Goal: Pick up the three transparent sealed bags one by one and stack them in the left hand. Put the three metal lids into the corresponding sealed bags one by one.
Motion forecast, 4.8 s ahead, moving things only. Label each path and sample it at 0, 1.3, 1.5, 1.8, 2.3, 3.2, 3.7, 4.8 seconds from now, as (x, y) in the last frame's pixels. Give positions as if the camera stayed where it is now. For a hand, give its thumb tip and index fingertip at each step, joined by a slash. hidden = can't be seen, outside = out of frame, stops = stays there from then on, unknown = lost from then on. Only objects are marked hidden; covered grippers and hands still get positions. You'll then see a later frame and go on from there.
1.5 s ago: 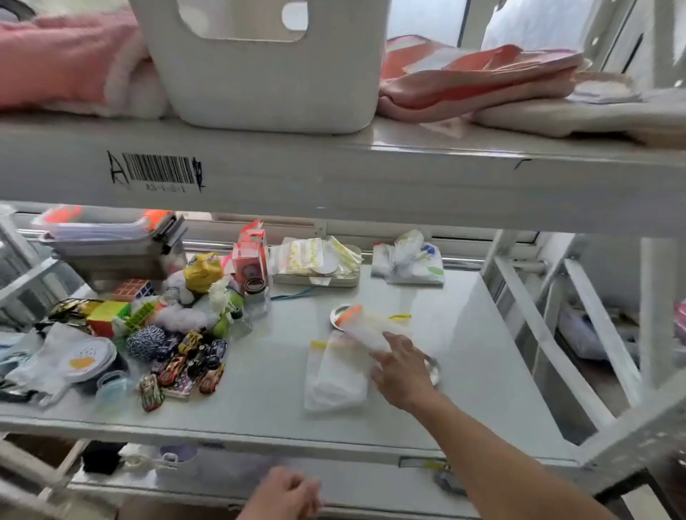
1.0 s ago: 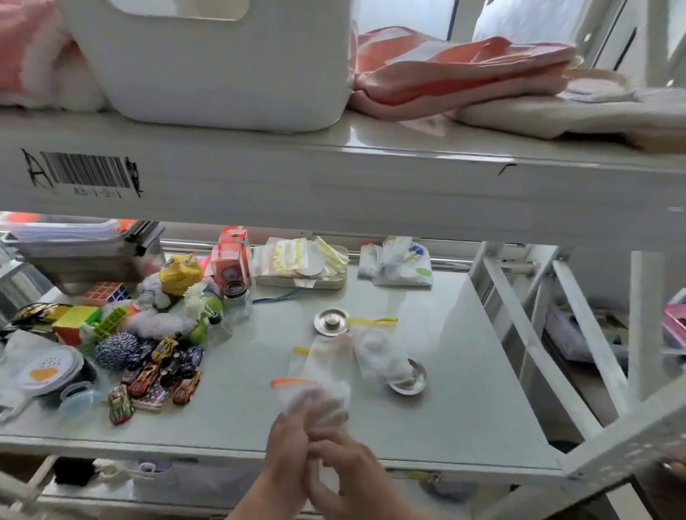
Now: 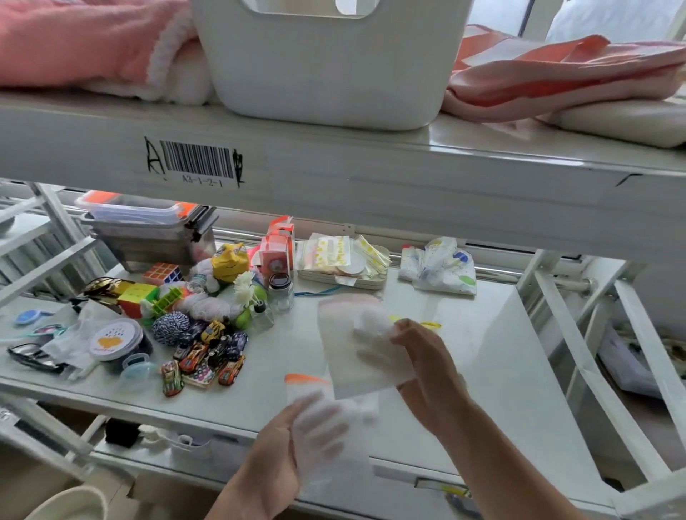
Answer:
mesh bag with orange top: (327, 434) (312, 435) (319, 438) (325, 438) hidden hidden hidden hidden
mesh bag with yellow top: (420, 341) (420, 341) (420, 341) (414, 346) (348, 393) (336, 426) (325, 424) (308, 427)
large metal lid: (448, 386) (448, 386) (448, 386) (448, 386) (448, 386) (384, 386) (321, 427) (301, 428)
medium metal lid: hidden hidden hidden hidden (416, 350) (416, 350) (416, 349) (302, 423)
left hand: (303, 399)/(324, 398) (291, 394)/(328, 406) (316, 423)/(327, 420) (319, 423)/(328, 422) (346, 395)/(354, 403) (332, 420)/(345, 411) (330, 418)/(322, 406) (309, 416)/(309, 396)
right hand: (387, 347)/(386, 344) (339, 433)/(352, 442) (384, 388)/(396, 392) (416, 379)/(415, 374) (351, 443)/(349, 431) (367, 411)/(386, 366) (369, 378)/(394, 347) (356, 343)/(372, 314)

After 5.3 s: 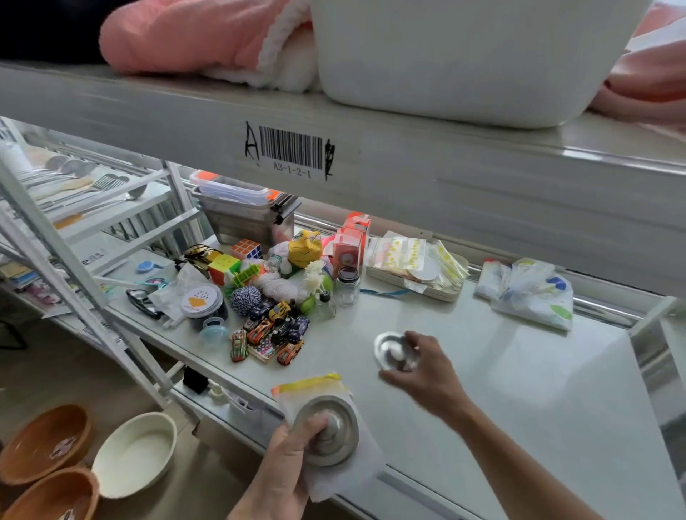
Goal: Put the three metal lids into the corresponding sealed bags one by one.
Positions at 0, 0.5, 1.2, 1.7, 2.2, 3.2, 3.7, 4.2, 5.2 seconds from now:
mesh bag with orange top: hidden hidden (307, 457) (304, 449) (310, 438) (327, 455) (317, 463) (321, 456) (294, 451)
mesh bag with yellow top: (328, 434) (342, 458) (308, 459) (306, 451) (314, 439) (328, 456) (320, 466) (325, 459) (297, 455)
large metal lid: (326, 431) hidden hidden (310, 449) (314, 441) (331, 451) (319, 458) (332, 455) (398, 415)
medium metal lid: (326, 429) (317, 440) (306, 456) (303, 445) (307, 438) (397, 403) (417, 371) stops
small metal lid: (394, 353) (349, 450) (329, 432) (425, 364) (432, 328) stops
left hand: (339, 427)/(345, 406) (342, 423)/(362, 421) (308, 427)/(329, 428) (305, 426)/(317, 413) (304, 420)/(314, 411) (327, 437)/(337, 425) (313, 442)/(323, 432) (324, 440)/(330, 422) (280, 413)/(296, 412)
right hand: (381, 378)/(401, 342) (329, 507)/(350, 397) (342, 450)/(342, 454) (431, 374)/(436, 376) (430, 351)/(443, 350) (407, 427)/(408, 430) (428, 389)/(432, 391) (388, 423)/(386, 434) (417, 426)/(422, 433)

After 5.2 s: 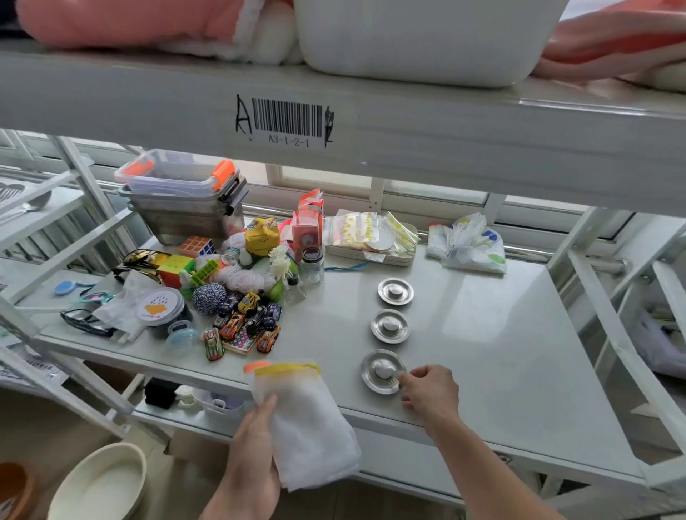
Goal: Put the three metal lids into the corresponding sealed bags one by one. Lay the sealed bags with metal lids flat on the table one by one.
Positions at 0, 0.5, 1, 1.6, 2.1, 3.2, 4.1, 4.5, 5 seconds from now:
mesh bag with orange top: (298, 425) (355, 419) (414, 412) (378, 409) (353, 410) (394, 405) (405, 408) (402, 410) (407, 418)
mesh bag with pink top: hidden (362, 423) (420, 415) (382, 409) (358, 410) (399, 404) (408, 408) (407, 412) (425, 419)
smaller mesh bag with yellow top: hidden hidden hidden (381, 400) (356, 399) (512, 347) (516, 321) (523, 320) (523, 320)
mesh bag with yellow top: (305, 425) (378, 417) (436, 408) (474, 298) (453, 310) stops
left hand: (277, 393)/(291, 391) (358, 390)/(368, 381) (410, 375)/(423, 372) (362, 376)/(372, 377) (337, 379)/(348, 379) (380, 362)/(395, 372) (386, 367)/(408, 380) (398, 379)/(413, 380) (381, 368)/(399, 384)
right hand: (401, 376)/(406, 381) (397, 395)/(388, 393) (457, 369)/(440, 368) (487, 278)/(480, 281) (468, 313)/(476, 302) (523, 332)/(534, 333) (539, 328)/(551, 322) (491, 341)/(486, 353) (450, 390)/(446, 399)

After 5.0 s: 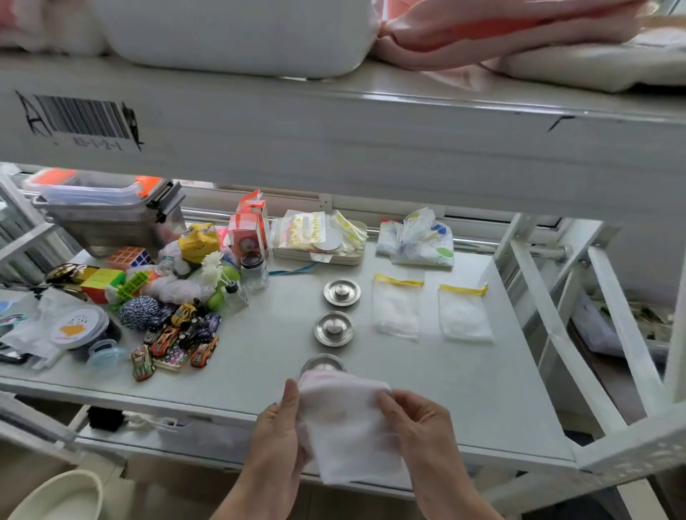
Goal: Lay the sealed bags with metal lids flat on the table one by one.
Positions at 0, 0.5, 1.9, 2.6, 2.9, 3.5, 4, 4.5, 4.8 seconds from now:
mesh bag with orange top: (327, 429) (292, 417) (491, 387) (482, 396) stops
mesh bag with pink top: (348, 427) (404, 380) stops
left hand: (298, 379)/(324, 392) (267, 380)/(300, 394) (490, 383)/(488, 372) (440, 389)/(440, 367) (417, 428)/(408, 397) (419, 355)/(410, 327) (411, 339)/(408, 319) (411, 340)/(409, 312) (405, 407)/(399, 379)
right hand: (373, 395)/(369, 405) (421, 374)/(417, 378) (510, 375)/(515, 363) (508, 399)/(525, 372) (477, 436)/(474, 410) (489, 375)/(488, 343) (465, 346)/(465, 328) (479, 363)/(482, 333) (482, 413)/(483, 388)

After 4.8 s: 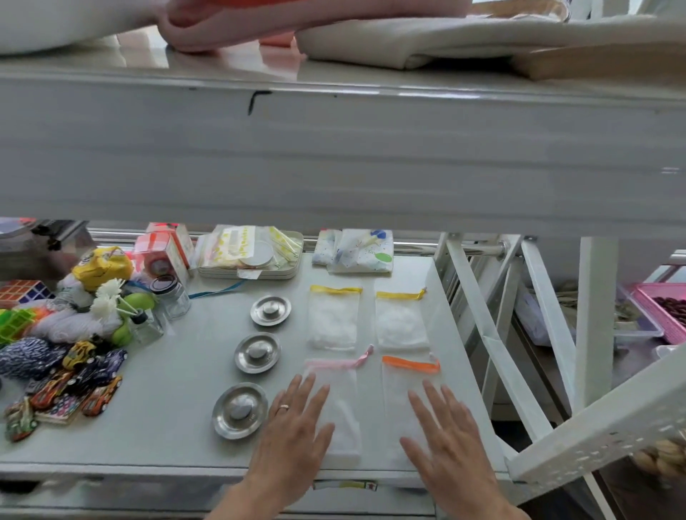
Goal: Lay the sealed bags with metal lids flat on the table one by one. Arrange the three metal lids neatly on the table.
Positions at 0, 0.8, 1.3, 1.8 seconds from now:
left hand: (328, 435)/(325, 402) (244, 357)/(256, 322) (260, 358)/(276, 326) (264, 352)/(279, 320)
right hand: (407, 432)/(414, 401) (220, 497)/(236, 437) (199, 500)/(224, 444) (204, 481)/(231, 435)

